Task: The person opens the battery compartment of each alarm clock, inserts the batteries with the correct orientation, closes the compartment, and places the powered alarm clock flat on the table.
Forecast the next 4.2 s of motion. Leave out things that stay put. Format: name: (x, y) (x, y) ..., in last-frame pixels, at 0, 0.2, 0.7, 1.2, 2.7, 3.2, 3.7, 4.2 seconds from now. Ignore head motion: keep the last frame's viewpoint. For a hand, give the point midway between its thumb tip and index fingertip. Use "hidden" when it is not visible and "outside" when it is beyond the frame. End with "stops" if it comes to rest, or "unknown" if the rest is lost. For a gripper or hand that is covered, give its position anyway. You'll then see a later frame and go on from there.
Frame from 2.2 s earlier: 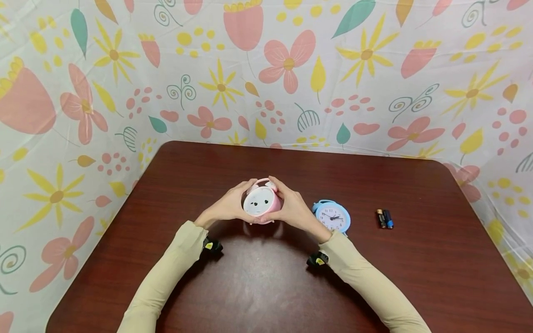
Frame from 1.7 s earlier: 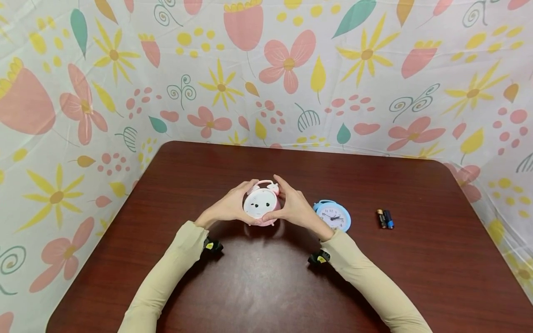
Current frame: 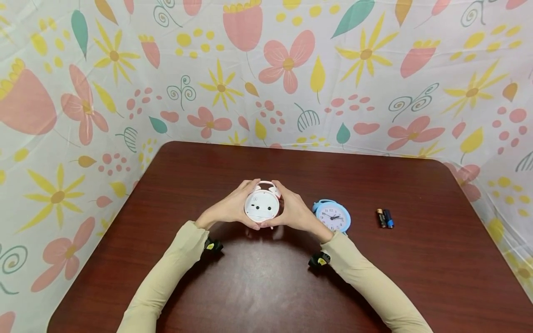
right hand: (274, 202) (275, 202) (276, 204) (274, 206) (276, 208) (276, 208) (271, 202) (268, 216)

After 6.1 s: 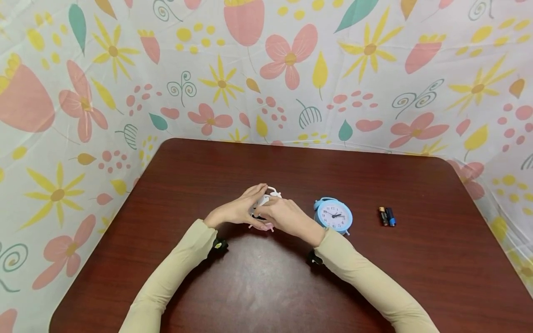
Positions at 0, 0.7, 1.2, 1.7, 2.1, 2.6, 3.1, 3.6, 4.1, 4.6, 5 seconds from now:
white battery cover: (259, 212) (264, 210) hidden hidden hidden (284, 224) (286, 228) (289, 231) stops
right hand: (269, 216) (273, 212) (284, 211) (297, 209) (300, 218) (300, 226) (299, 229) (296, 226) (307, 209) (326, 197) (341, 191)

